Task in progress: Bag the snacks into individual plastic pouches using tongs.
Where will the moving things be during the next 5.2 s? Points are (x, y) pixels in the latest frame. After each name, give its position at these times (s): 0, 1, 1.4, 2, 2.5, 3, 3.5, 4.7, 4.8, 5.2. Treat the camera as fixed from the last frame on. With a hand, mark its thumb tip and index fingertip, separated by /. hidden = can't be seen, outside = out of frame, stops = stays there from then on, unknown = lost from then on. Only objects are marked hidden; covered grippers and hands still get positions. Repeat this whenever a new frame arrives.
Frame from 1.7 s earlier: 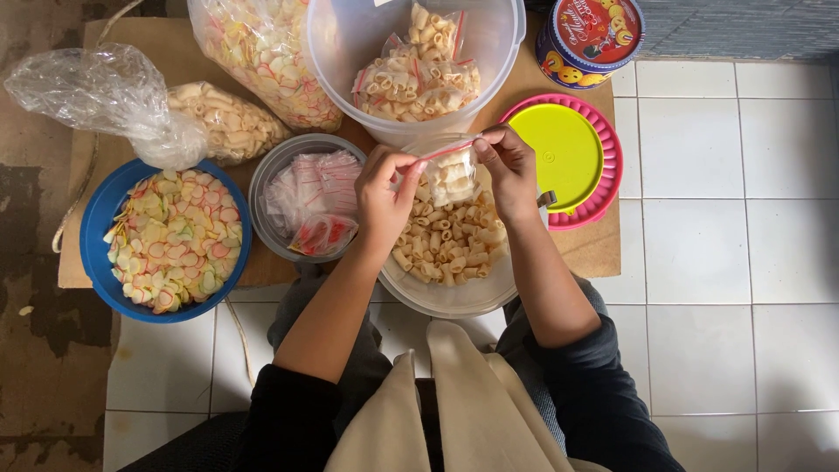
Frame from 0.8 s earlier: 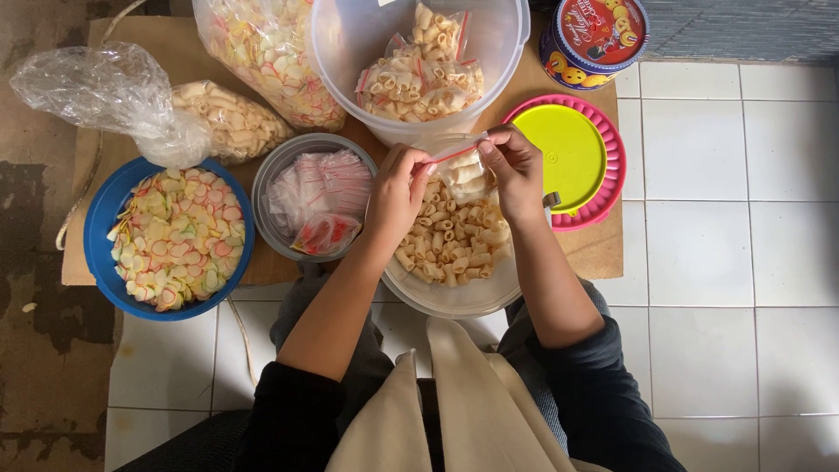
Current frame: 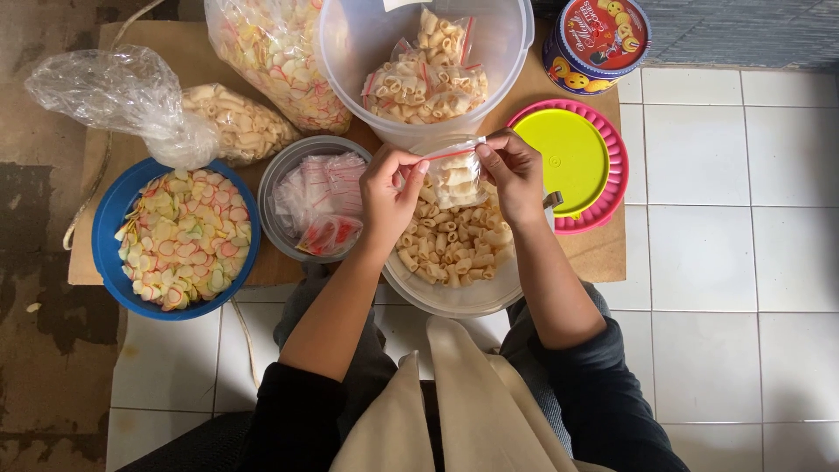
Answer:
small zip pouch filled with tube snacks: (454, 176) (388, 103) stops
clear zip pouch with red seal: hidden hidden hidden hidden (381, 191) (469, 220) (428, 160) (455, 199) (463, 208) (459, 218)
red-labelled packet of empty pouches: (329, 236) (329, 236) (382, 194) (399, 195) (378, 217) (352, 233) (328, 248) stops
left hand: (423, 162)/(422, 163) (335, 148)/(288, 108) (381, 207)/(380, 196) (395, 193)/(392, 197) (386, 175)/(377, 166) (439, 234)/(444, 201) (448, 178)/(434, 191) (399, 181)/(372, 157) (467, 230)/(429, 166) (482, 239)/(470, 184)
right hand: (480, 146)/(478, 153) (427, 194)/(423, 195) (388, 262)/(380, 241) (404, 212)/(393, 185) (396, 201)/(396, 198) (498, 170)/(502, 171) (463, 177)/(457, 177) (509, 193)/(509, 196) (507, 202)/(508, 206) (483, 214)/(484, 216)

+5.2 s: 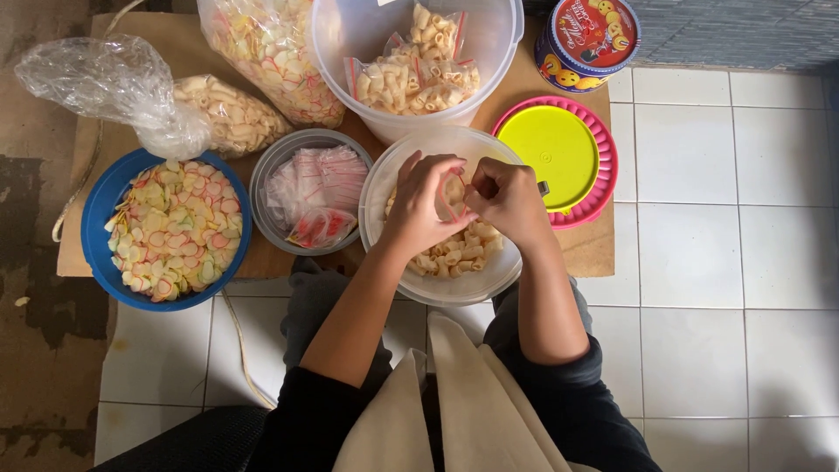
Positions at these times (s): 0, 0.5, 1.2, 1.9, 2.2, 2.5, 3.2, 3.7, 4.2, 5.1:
clear zip pouch with red seal: (452, 197) (432, 179) (438, 177) (435, 175) (439, 177) (442, 179) (436, 176) (429, 171) stops
metal tongs: (543, 189) (547, 193) (550, 197) (504, 221) (487, 221) (496, 210) (533, 167) (528, 171) (487, 214) (534, 174)
left hand: (475, 218)/(463, 161) (462, 196)/(441, 159) (464, 190)/(443, 145) (461, 189)/(440, 142) (464, 189)/(445, 142) (465, 192)/(447, 144) (463, 189)/(440, 139) (461, 182)/(426, 129) stops
right hand: (476, 193)/(477, 195) (509, 164)/(537, 143) (540, 187)/(540, 177) (487, 228)/(484, 211) (491, 234)/(486, 222) (494, 225)/(498, 219) (538, 162)/(541, 156) (517, 170)/(531, 159) (488, 215)/(503, 202) (532, 172)/(537, 163)

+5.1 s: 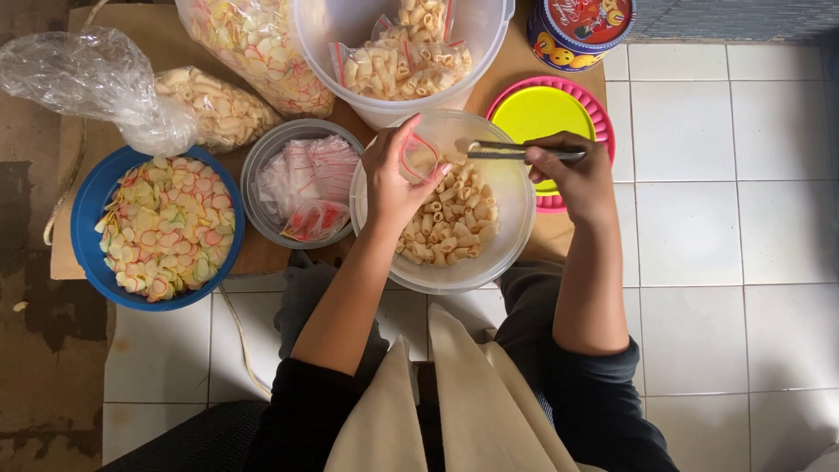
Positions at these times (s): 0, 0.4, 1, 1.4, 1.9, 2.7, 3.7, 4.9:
metal tongs: (522, 152) (498, 171) (493, 194) (473, 195) (472, 192) (469, 185) (480, 197) (536, 150)
left hand: (448, 164)/(418, 114) (457, 186)/(438, 126) (455, 174)/(431, 122) (461, 175)/(437, 124) (458, 175)/(434, 125) stops
right hand: (525, 154)/(529, 144) (506, 176)/(508, 161) (488, 200)/(499, 189) (474, 201)/(476, 184) (479, 200)/(477, 185) (474, 184)/(481, 181) (477, 207)/(487, 195) (547, 145)/(549, 145)

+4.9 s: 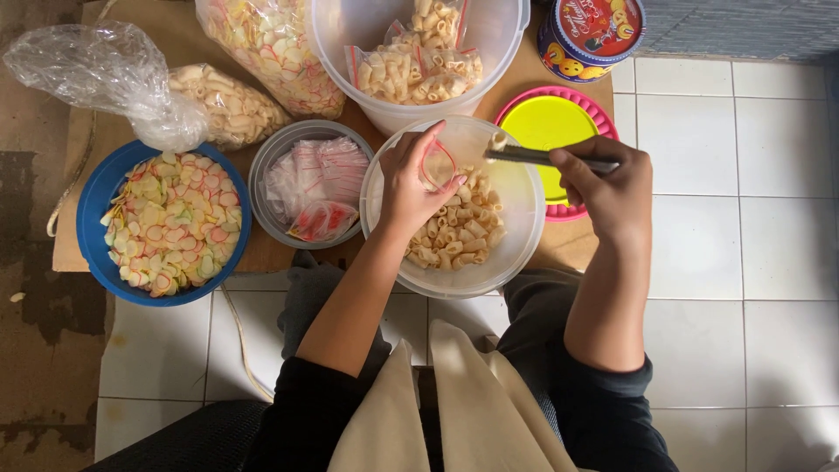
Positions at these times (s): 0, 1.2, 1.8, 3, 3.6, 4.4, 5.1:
clear zip pouch with red seal: (438, 165) (449, 169) (446, 166) (449, 165) (462, 171) (447, 161) (447, 162)
metal tongs: (544, 157) (477, 191) (476, 190) hidden (524, 171) (490, 195) hidden
left hand: (466, 178)/(444, 122) (475, 179)/(455, 127) (472, 179)/(451, 125) (476, 174)/(455, 121) (486, 186)/(469, 130) (482, 169)/(443, 109) (482, 169)/(447, 112)
right hand: (555, 153)/(557, 153) (472, 201)/(479, 188) (478, 190)/(482, 192) (470, 189)/(478, 189) (553, 168)/(549, 175) (496, 188)/(512, 189) (463, 187)/(469, 191)

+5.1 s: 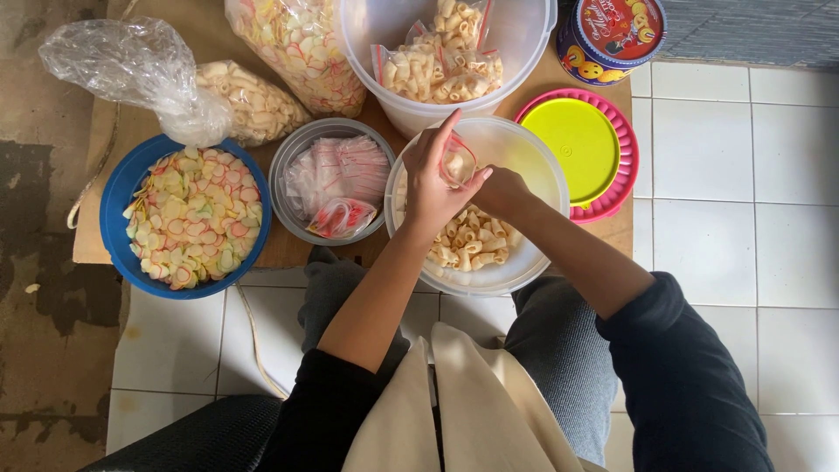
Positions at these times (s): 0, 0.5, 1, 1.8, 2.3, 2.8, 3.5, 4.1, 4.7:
clear zip pouch with red seal: (458, 161) (456, 162) (458, 162) (455, 162) (456, 165) (457, 163) (456, 160) (459, 140) (481, 122)
metal tongs: hidden hidden hidden (493, 156) (493, 166) (472, 154) (559, 198) stops
left hand: (492, 169)/(459, 111) (490, 169)/(456, 112) (491, 172)/(458, 114) (496, 167)/(417, 105) (493, 175)/(413, 112) (494, 170)/(416, 109) (498, 172)/(417, 107) (468, 181)/(446, 110) (473, 174)/(461, 131)
right hand: (470, 187)/(476, 192) (487, 211)/(481, 203) (481, 209)/(482, 203) (512, 166)/(510, 157) (513, 174)/(513, 169) (498, 156)/(507, 157) (557, 162)/(604, 145) (452, 168)/(439, 145) (491, 142)/(489, 135)

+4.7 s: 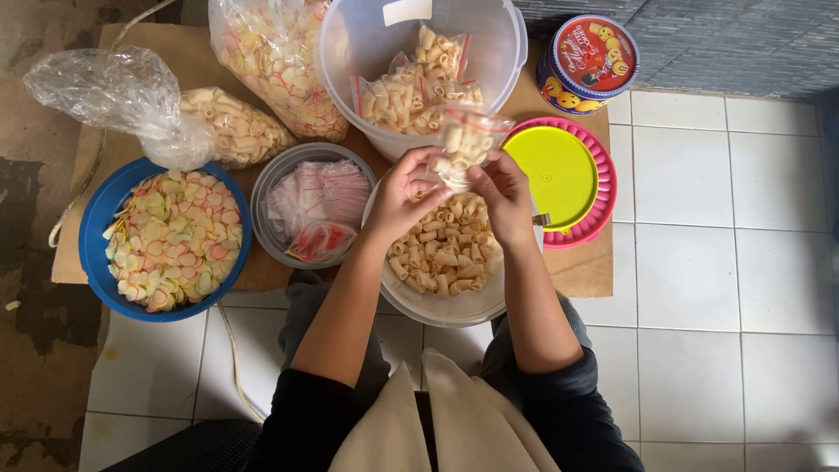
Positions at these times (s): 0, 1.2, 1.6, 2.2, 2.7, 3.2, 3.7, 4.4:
clear zip pouch with red seal: (463, 147) (468, 158) (477, 158) (473, 167) (456, 176) stops
left hand: (455, 197)/(444, 155) (435, 175)/(435, 154) (438, 178)/(434, 165) (437, 179)/(437, 158) (441, 180)/(438, 178) (437, 179)/(432, 177) (430, 173)/(428, 169) (433, 176)/(425, 174)
right hand: (473, 166)/(471, 159) (450, 185)/(462, 156) (454, 177)/(469, 153) (455, 187)/(467, 157) (440, 194)/(445, 163) (442, 190)/(449, 171) (435, 192)/(446, 170) (496, 163)/(493, 165)

